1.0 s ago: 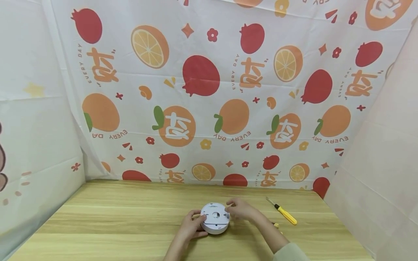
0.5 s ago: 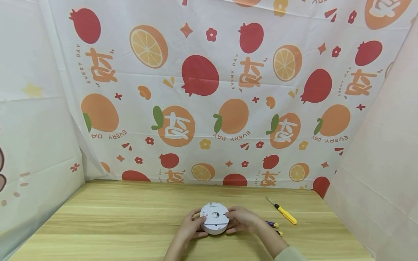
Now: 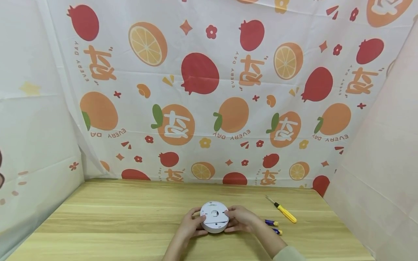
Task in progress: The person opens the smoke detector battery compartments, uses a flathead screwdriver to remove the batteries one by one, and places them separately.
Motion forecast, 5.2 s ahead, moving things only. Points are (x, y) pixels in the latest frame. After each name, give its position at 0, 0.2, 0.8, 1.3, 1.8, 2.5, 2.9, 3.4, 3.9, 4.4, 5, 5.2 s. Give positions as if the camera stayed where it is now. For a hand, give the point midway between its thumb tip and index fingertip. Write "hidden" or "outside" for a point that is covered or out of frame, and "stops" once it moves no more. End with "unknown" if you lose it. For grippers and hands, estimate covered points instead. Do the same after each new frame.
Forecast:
right hand: (213, 214) (213, 214) (213, 214) (212, 215) (212, 216) (213, 215) (207, 209) (202, 216) (215, 207) (215, 215) stops

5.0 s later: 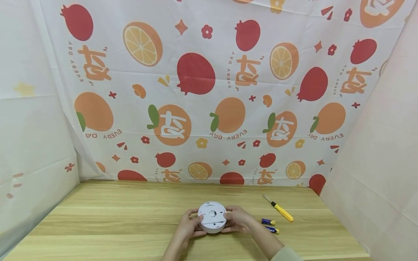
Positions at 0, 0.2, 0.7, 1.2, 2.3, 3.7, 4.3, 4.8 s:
round white smoke detector: (212, 220) (212, 220) (212, 220) (213, 220) (213, 220) (213, 216) (215, 212) (215, 211)
left hand: (190, 215) (190, 215) (190, 215) (190, 214) (190, 214) (190, 212) (193, 205) (194, 204)
right hand: (211, 214) (211, 214) (211, 215) (211, 215) (211, 218) (212, 207) stops

